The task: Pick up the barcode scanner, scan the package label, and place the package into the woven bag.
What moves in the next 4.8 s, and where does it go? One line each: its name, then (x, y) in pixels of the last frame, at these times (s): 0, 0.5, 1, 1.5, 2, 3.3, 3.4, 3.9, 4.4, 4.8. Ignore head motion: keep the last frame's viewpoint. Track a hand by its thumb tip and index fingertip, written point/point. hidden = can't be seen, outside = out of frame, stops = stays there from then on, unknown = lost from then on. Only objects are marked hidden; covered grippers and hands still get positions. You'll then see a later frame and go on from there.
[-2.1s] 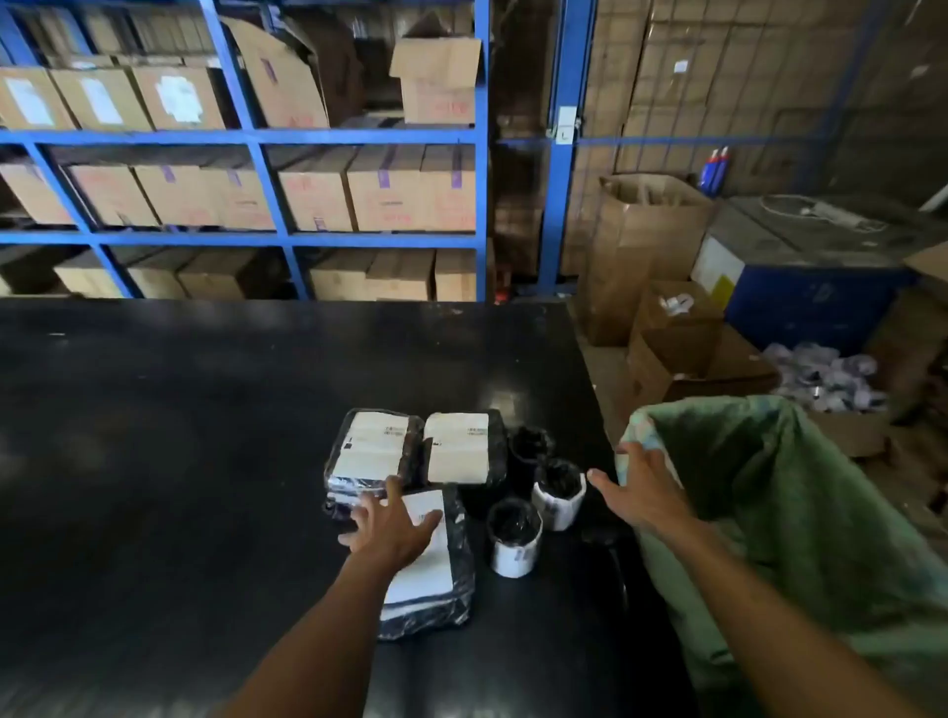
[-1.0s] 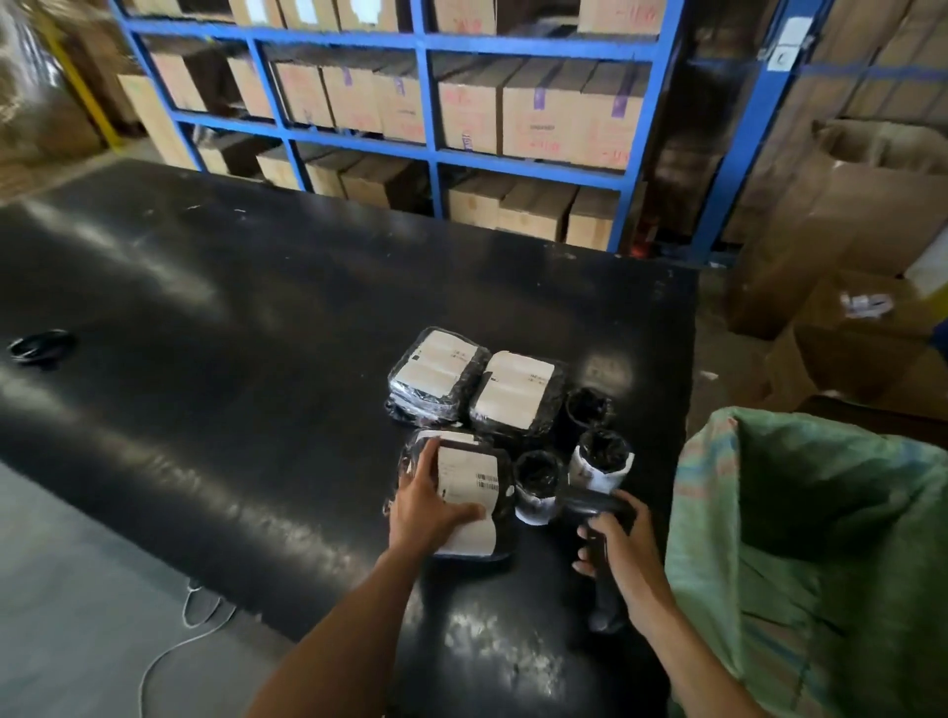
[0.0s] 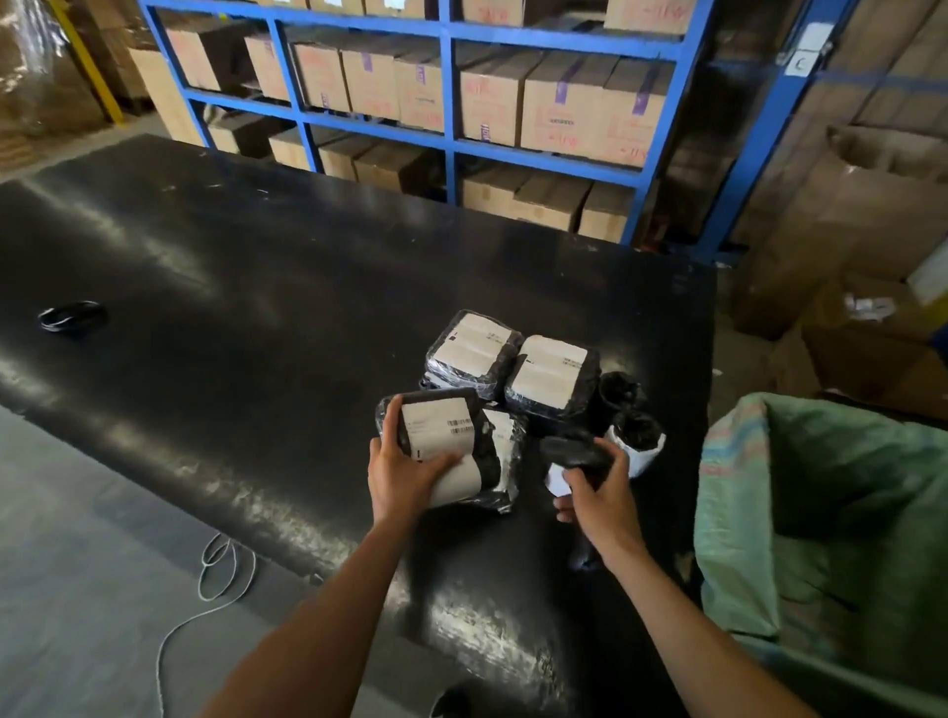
black handheld barcode scanner: (581, 489) (628, 540) (623, 576) (623, 576) (623, 576) (623, 576) (623, 576) (623, 576) (620, 565) (604, 486)
flat black package with white label: (438, 447) (489, 437) (601, 436) (842, 475) (776, 529) (743, 532) stops
flat black package with white label: (501, 456) (501, 456) (501, 456) (501, 456) (501, 456) (501, 456) (501, 456) (476, 452) stops
left hand: (458, 456)/(401, 396) (507, 448)/(459, 382) (625, 448)/(575, 378) (843, 430)/(792, 392) (776, 415)/(736, 381) (661, 377)/(640, 362) (612, 373)/(593, 365) (494, 435)/(457, 397) (495, 449)/(466, 408) (495, 453)/(472, 402)
right hand: (566, 472)/(587, 442) (619, 524)/(657, 509) (672, 499)/(700, 489) (887, 469)/(878, 475) (810, 507)/(818, 510) (802, 420)/(801, 416) (767, 414)/(765, 407) (627, 516)/(669, 510) (606, 520)/(644, 529) (616, 436)/(616, 440)

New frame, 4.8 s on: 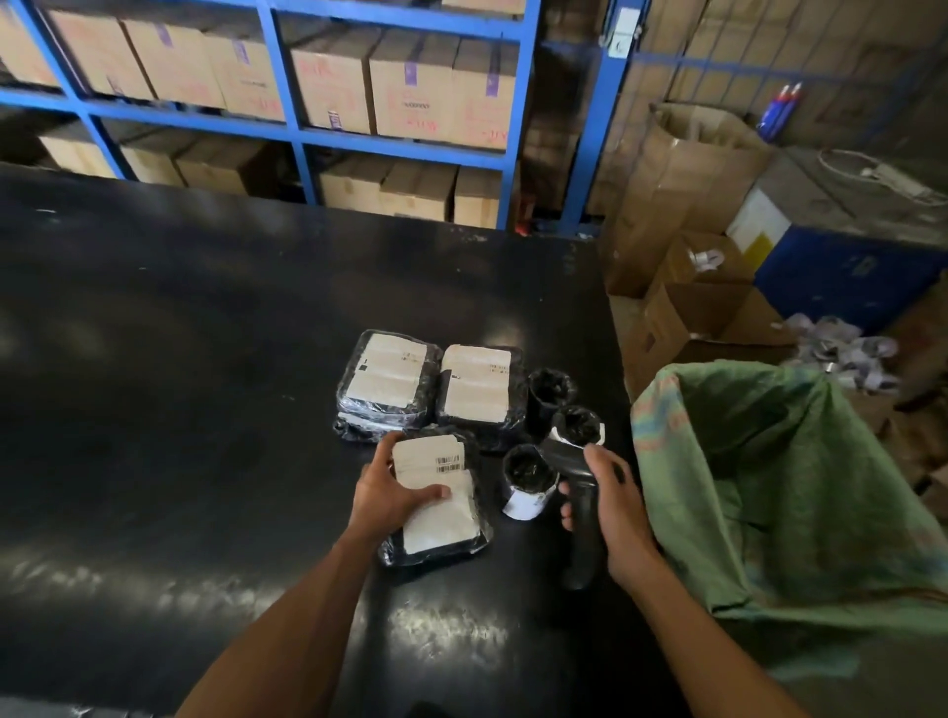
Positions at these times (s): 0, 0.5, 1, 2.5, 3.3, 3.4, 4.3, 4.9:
black handheld barcode scanner: (579, 506) (510, 497) (552, 506) (618, 578) stops
flat black package with white label: (434, 496) (405, 493) (422, 498) (817, 450) (700, 561) (707, 554) (718, 566) (718, 566)
left hand: (452, 496)/(410, 441) (428, 488)/(374, 430) (441, 488)/(382, 433) (775, 414)/(726, 382) (721, 403)/(671, 380) (718, 405)/(669, 382) (721, 412)/(683, 376) (509, 372)/(475, 359)
right hand: (581, 451)/(579, 453) (488, 454)/(492, 448) (538, 499)/(552, 452) (815, 427)/(803, 426) (684, 556)/(702, 555) (686, 581)/(712, 539) (699, 509)/(713, 492) (646, 413)/(656, 394)

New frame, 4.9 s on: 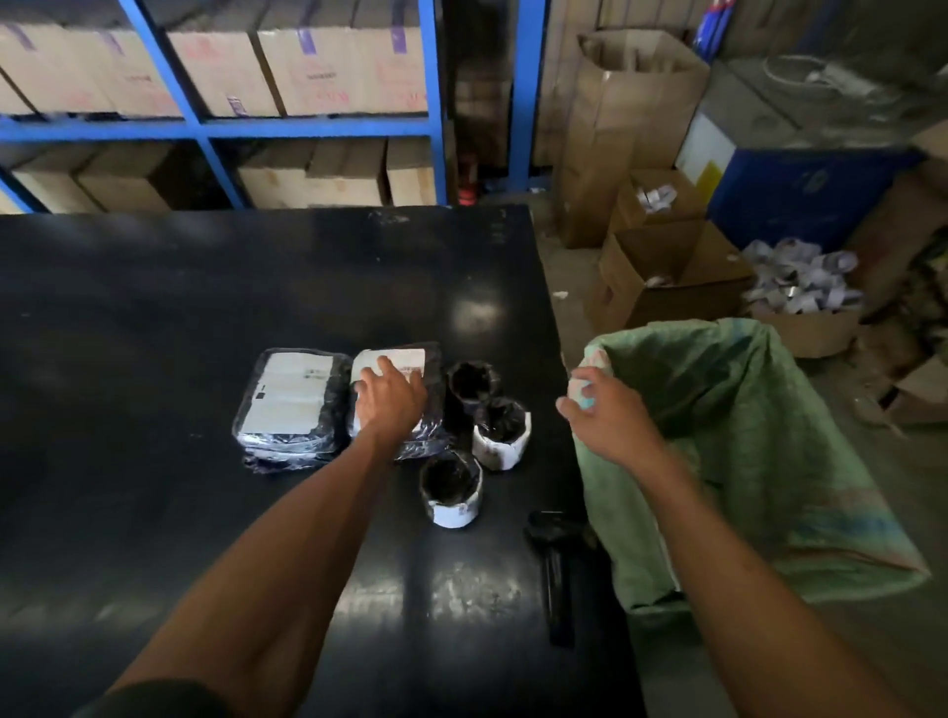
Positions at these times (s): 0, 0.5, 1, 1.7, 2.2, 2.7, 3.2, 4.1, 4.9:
black handheld barcode scanner: (554, 565) (547, 553) (546, 537) (456, 419) (468, 425) (559, 566) (556, 584) stops
flat black package with white label: (397, 388) (395, 389) (405, 400) (365, 393) (362, 397) (406, 396) (529, 398) (673, 448) (605, 455)
left hand: (414, 376)/(378, 366) (418, 397)/(357, 370) (432, 404)/(368, 357) (395, 406)/(336, 341) (397, 408)/(332, 345) (437, 403)/(369, 341) (558, 409)/(496, 339) (647, 370)/(603, 341) (627, 362)/(595, 330)
right hand: (558, 401)/(572, 376) (514, 542)/(560, 491) (515, 516)/(545, 492) (424, 397)/(456, 363) (437, 401)/(468, 362) (519, 532)/(560, 514) (560, 509)/(580, 479) (706, 420)/(708, 412) (620, 430)/(630, 430)

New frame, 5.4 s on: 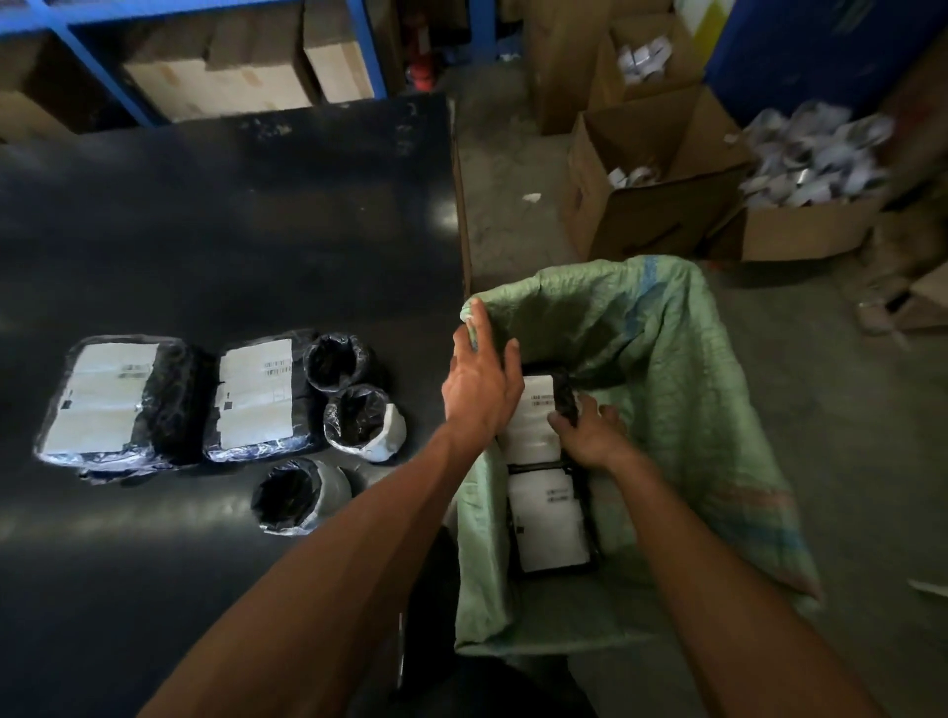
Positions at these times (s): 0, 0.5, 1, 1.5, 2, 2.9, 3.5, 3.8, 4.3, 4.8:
black handheld barcode scanner: (427, 600) (427, 600) (427, 600) (422, 579) (418, 561) (182, 478) (181, 548) (219, 582) (225, 605) (229, 594)
flat black package with white label: (261, 397) (261, 397) (261, 397) (261, 395) (248, 409) (126, 445) (27, 456) outside outside (353, 478)
left hand: (514, 343)/(472, 302) (350, 343)/(321, 310) (242, 411)/(213, 399) (278, 409)/(216, 366) (273, 416)/(210, 360) (184, 460)/(101, 378) (104, 447)/outside (7, 479)/outside (23, 524)/outside (383, 490)/(336, 357)
right hand: (551, 412)/(583, 394) (445, 407)/(487, 362) (338, 522)/(400, 472) (368, 586)/(435, 529) (368, 555)/(412, 520) (102, 436)/(166, 410) (95, 555)/(134, 489) (148, 581)/(202, 526) (163, 579)/(214, 537) (422, 397)/(442, 366)

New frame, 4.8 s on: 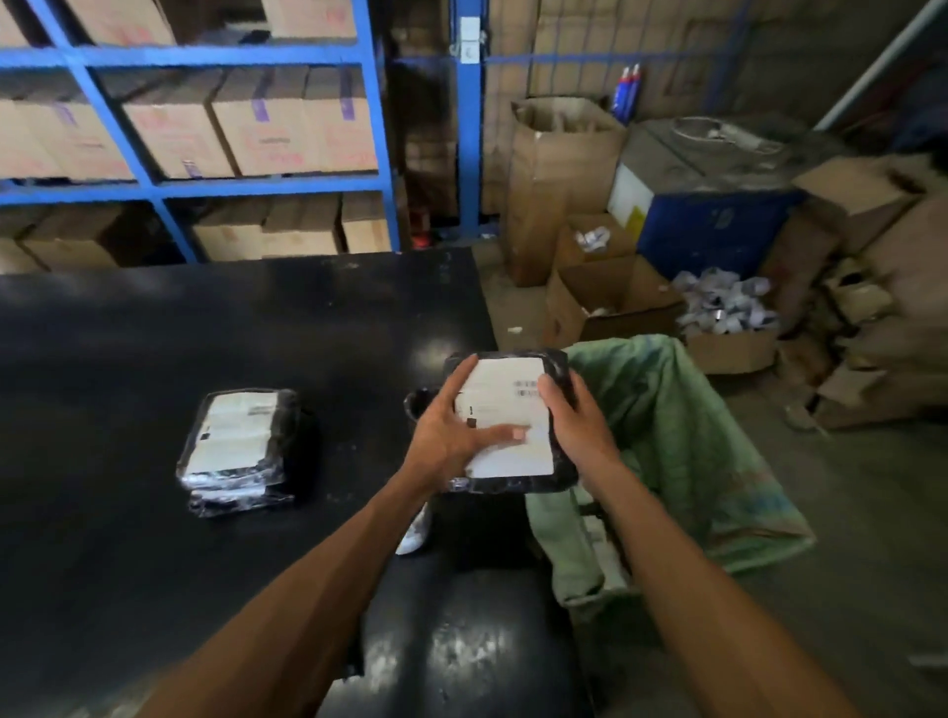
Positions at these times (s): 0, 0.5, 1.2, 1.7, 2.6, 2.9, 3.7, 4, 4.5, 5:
black handheld barcode scanner: (337, 596) (340, 587) (340, 587) (340, 587) (340, 587) (340, 587) (332, 591) (337, 580) (314, 508) (309, 452)
flat black package with white label: (507, 420) (634, 512) (594, 544) (589, 541) (601, 542) stops
flat black package with white label: (237, 435) (237, 435) (237, 435) (237, 435) (237, 435) (237, 435) (245, 433) (242, 432) (241, 440) (238, 457)
left hand: (521, 434)/(477, 362) (585, 401)/(536, 380) (561, 414)/(518, 385) (563, 417)/(521, 389) (549, 415)/(515, 382) (395, 388)/(370, 367) (245, 431)/(201, 409) (244, 424)/(201, 396) (252, 443)/(181, 402) (252, 459)/(200, 407)
right hand: (542, 375)/(544, 366) (652, 470)/(645, 481) (585, 531)/(610, 484) (574, 588)/(556, 510) (579, 458)/(590, 454) (470, 388)/(490, 380) (299, 579)/(348, 511) (315, 577)/(342, 530) (292, 496)/(304, 481) (282, 411)/(301, 410)

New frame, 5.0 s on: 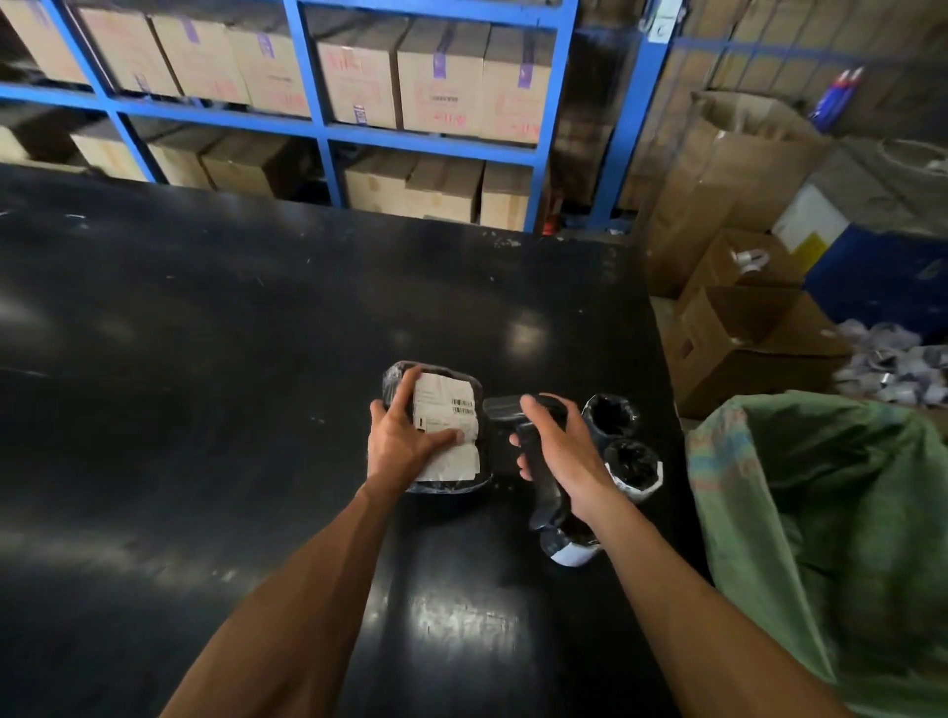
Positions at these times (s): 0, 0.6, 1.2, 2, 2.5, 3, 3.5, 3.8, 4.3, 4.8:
black handheld barcode scanner: (536, 449) (542, 441) (541, 447) (502, 555) (515, 565) stops
flat black package with white label: (440, 426) (450, 430) (447, 428) (371, 461) (446, 447) (816, 480) (798, 530) (729, 512) (724, 511) (808, 513)
left hand: (461, 434)/(419, 369) (477, 437)/(430, 370) (472, 431)/(421, 368) (402, 456)/(338, 410) (472, 441)/(404, 400) (846, 471)/(779, 401) (805, 458)/(756, 412) (781, 453)/(743, 405) (778, 450)/(740, 404) (704, 408)/(677, 376)
right hand: (522, 400)/(530, 402) (524, 399)/(540, 391) (522, 407)/(540, 395) (486, 518)/(511, 510) (524, 515)/(543, 495) (848, 435)/(849, 409) (835, 494)/(840, 480) (756, 478)/(771, 476) (742, 483)/(772, 489) (803, 413)/(794, 408)

